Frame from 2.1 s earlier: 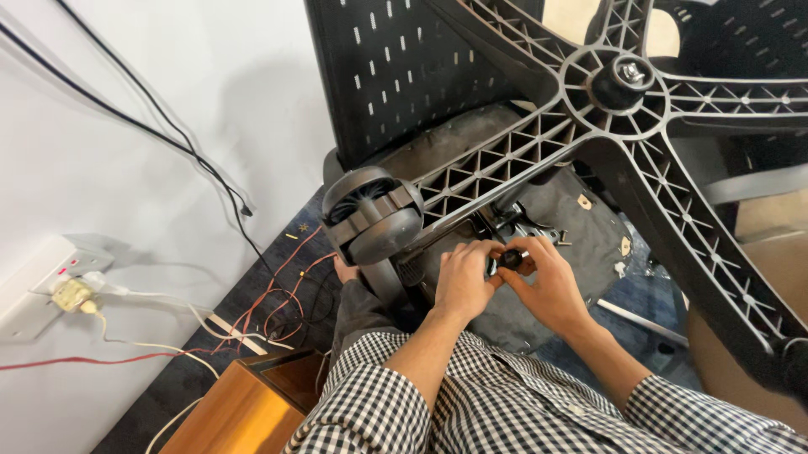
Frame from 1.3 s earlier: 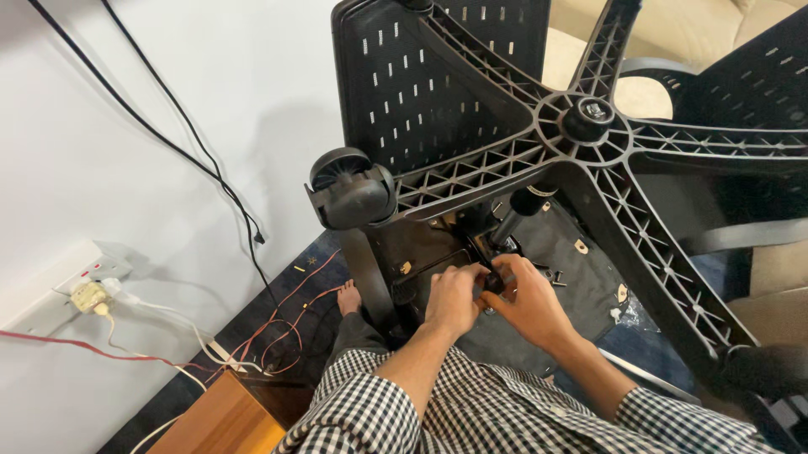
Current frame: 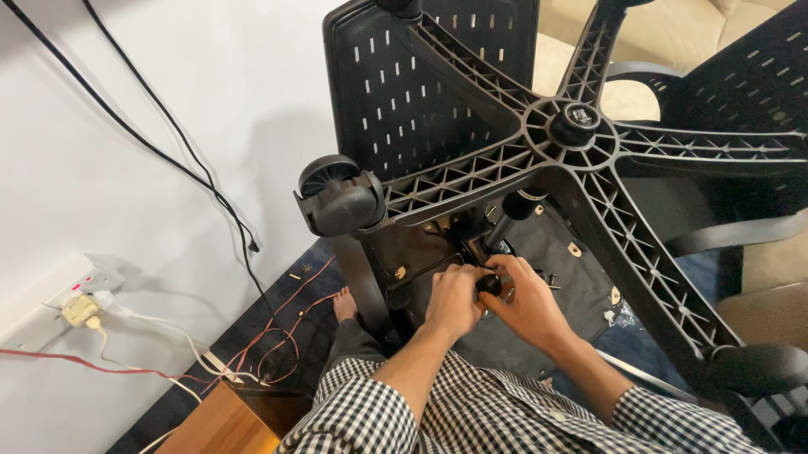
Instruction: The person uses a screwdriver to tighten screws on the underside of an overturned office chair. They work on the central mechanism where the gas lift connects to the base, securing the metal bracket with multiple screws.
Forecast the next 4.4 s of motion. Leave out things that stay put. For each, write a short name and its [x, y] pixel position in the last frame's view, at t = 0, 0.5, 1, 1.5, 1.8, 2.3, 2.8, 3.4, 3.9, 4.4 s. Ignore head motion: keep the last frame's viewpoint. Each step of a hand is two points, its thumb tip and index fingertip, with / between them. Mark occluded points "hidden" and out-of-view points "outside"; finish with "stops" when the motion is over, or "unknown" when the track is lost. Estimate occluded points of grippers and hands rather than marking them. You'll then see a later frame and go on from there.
black-handled screwdriver: [490, 284] [488, 281] [487, 275] [488, 281] [492, 279] [493, 288] [497, 299] [503, 303] [499, 297] [491, 285]
left hand: [479, 303]/[490, 273] [474, 299]/[484, 269] [484, 295]/[479, 269] [480, 301]/[489, 272] [489, 303]/[487, 271] [487, 306]/[489, 276] [486, 313]/[498, 284] [496, 320]/[503, 289] [486, 312]/[496, 284] [487, 304]/[488, 278]
right hand: [483, 297]/[491, 264] [480, 298]/[492, 264] [486, 290]/[491, 262] [480, 294]/[492, 265] [487, 291]/[491, 267] [486, 301]/[488, 275] [485, 313]/[500, 285] [489, 312]/[508, 293] [484, 302]/[503, 287] [476, 290]/[492, 270]

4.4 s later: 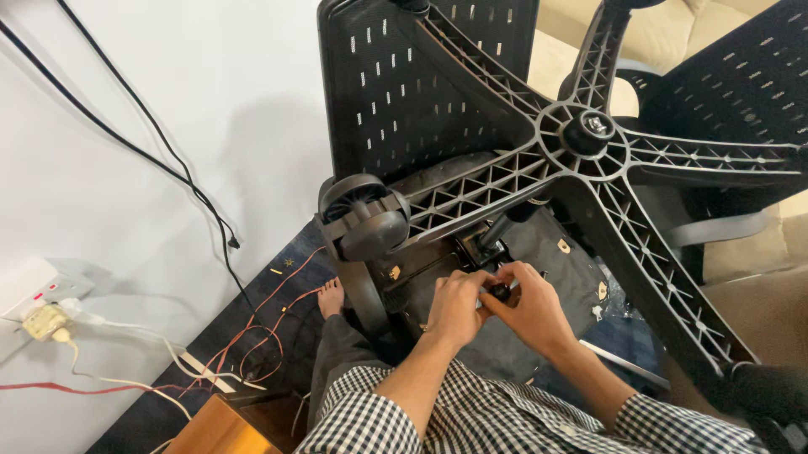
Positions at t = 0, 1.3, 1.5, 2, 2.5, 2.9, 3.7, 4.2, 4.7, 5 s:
black-handled screwdriver: [499, 291] [494, 275] [496, 271] [498, 270] [500, 275] [499, 271] [499, 273] [500, 277] [509, 275] [510, 283]
left hand: [494, 311]/[494, 284] [489, 299]/[490, 265] [499, 297]/[486, 268] [500, 292]/[493, 267] [496, 296]/[492, 267] [498, 294]/[491, 263] [491, 296]/[493, 263] [494, 300]/[494, 266] [489, 289]/[496, 261] [505, 304]/[504, 276]
right hand: [485, 298]/[500, 277] [490, 287]/[491, 264] [489, 284]/[493, 261] [492, 283]/[503, 257] [491, 287]/[506, 261] [492, 285]/[500, 258] [493, 289]/[498, 260] [493, 289]/[504, 263] [498, 286]/[514, 267] [495, 287]/[522, 277]

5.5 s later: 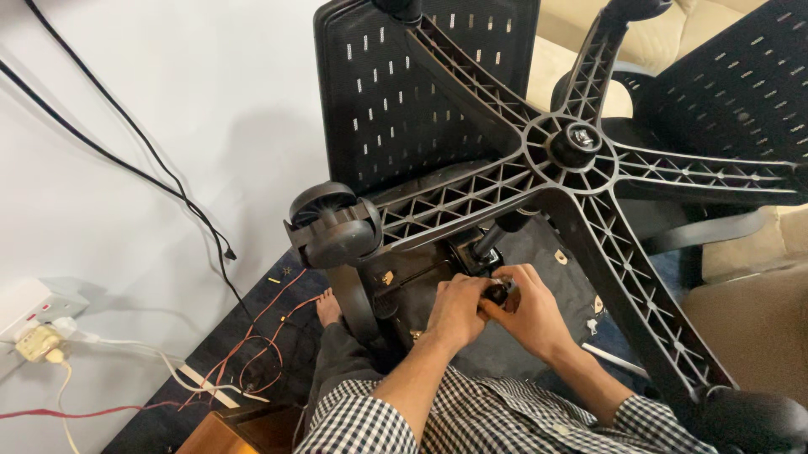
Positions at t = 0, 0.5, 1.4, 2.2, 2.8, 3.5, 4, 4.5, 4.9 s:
black-handled screwdriver: [496, 293] [492, 292] [486, 298] [481, 297] [481, 307] [486, 317] [492, 322] [498, 329] [501, 326]
left hand: [485, 315]/[494, 282] [487, 310]/[491, 273] [482, 317]/[483, 284] [477, 318]/[478, 284] [471, 329]/[487, 297] [476, 331]/[489, 301] [484, 338]/[492, 308] [487, 341]/[492, 314] [490, 340]/[497, 315]
right hand: [486, 306]/[498, 276] [486, 307]/[495, 278] [476, 312]/[488, 284] [476, 314]/[479, 284] [473, 319]/[493, 299] [477, 331]/[488, 308] [478, 329]/[505, 318] [482, 333]/[507, 320] [486, 333]/[508, 321]

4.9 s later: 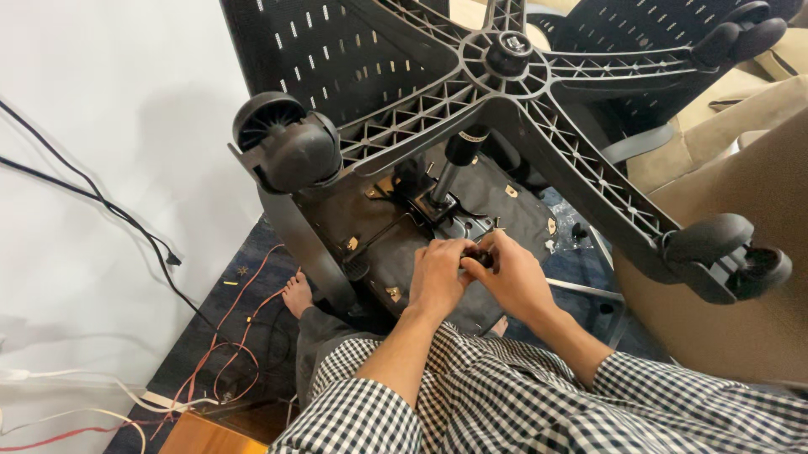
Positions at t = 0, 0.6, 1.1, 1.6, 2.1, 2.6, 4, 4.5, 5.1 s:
left hand: [473, 274]/[474, 248] [469, 270]/[473, 229] [475, 273]/[468, 231] [469, 273]/[476, 241] [467, 266]/[473, 230] [469, 268]/[470, 233] [464, 270]/[479, 231] [470, 265]/[477, 227] [464, 274]/[477, 244]
right hand: [467, 267]/[486, 251] [469, 265]/[476, 241] [472, 266]/[488, 247] [468, 269]/[483, 245] [470, 265]/[476, 236] [471, 262]/[481, 233] [465, 271]/[480, 242] [472, 263]/[477, 240] [466, 271]/[483, 248]

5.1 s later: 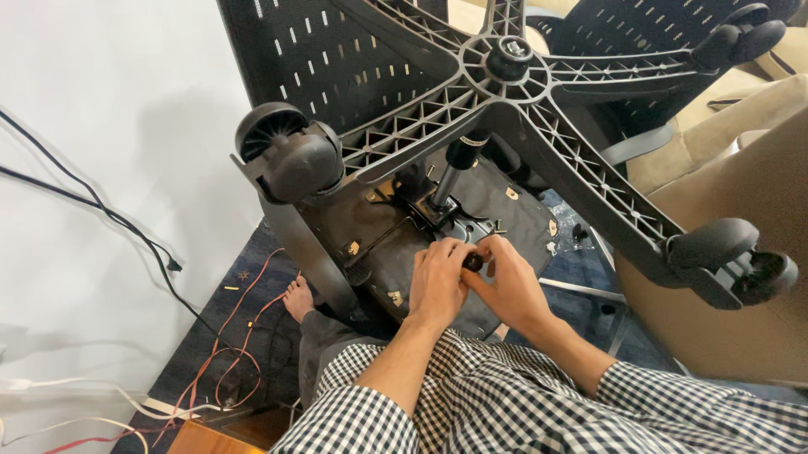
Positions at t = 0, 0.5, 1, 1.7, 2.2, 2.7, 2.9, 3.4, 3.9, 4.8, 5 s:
left hand: [462, 278]/[474, 247] [466, 274]/[473, 237] [466, 269]/[470, 235] [469, 279]/[474, 247] [469, 270]/[469, 230] [469, 286]/[472, 249] [467, 276]/[470, 247] [469, 274]/[470, 242] [465, 277]/[474, 246] [463, 287]/[471, 255] [467, 276]/[468, 242]

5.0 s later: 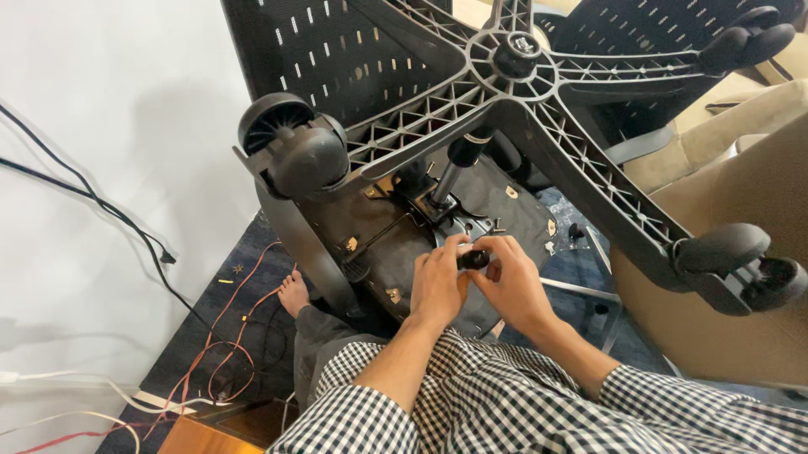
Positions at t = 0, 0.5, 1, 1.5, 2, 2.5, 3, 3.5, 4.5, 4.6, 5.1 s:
black-handled screwdriver: [475, 259] [472, 265] [473, 268] [478, 256] [492, 271] [497, 280] [496, 272] [487, 281] stops
black office chair with five-spoke wheeled base: [467, 141] [467, 141] [467, 141] [467, 141] [460, 143] [460, 142] [439, 137] stops
left hand: [467, 274]/[469, 239] [463, 282]/[473, 246] [460, 283]/[473, 250] [474, 270]/[465, 232] [423, 325]/[399, 294] [412, 320]/[381, 294] [334, 285]/[327, 252] [396, 279]/[397, 250] [421, 255]/[420, 245] [422, 252]/[421, 241] [419, 260]/[422, 253]
right hand: [468, 273]/[478, 245] [463, 279]/[479, 256] [462, 280]/[476, 257] [485, 256]/[497, 233] [514, 259]/[514, 238] [510, 266]/[511, 247] [511, 262]/[512, 243] [507, 272]/[504, 252] stops

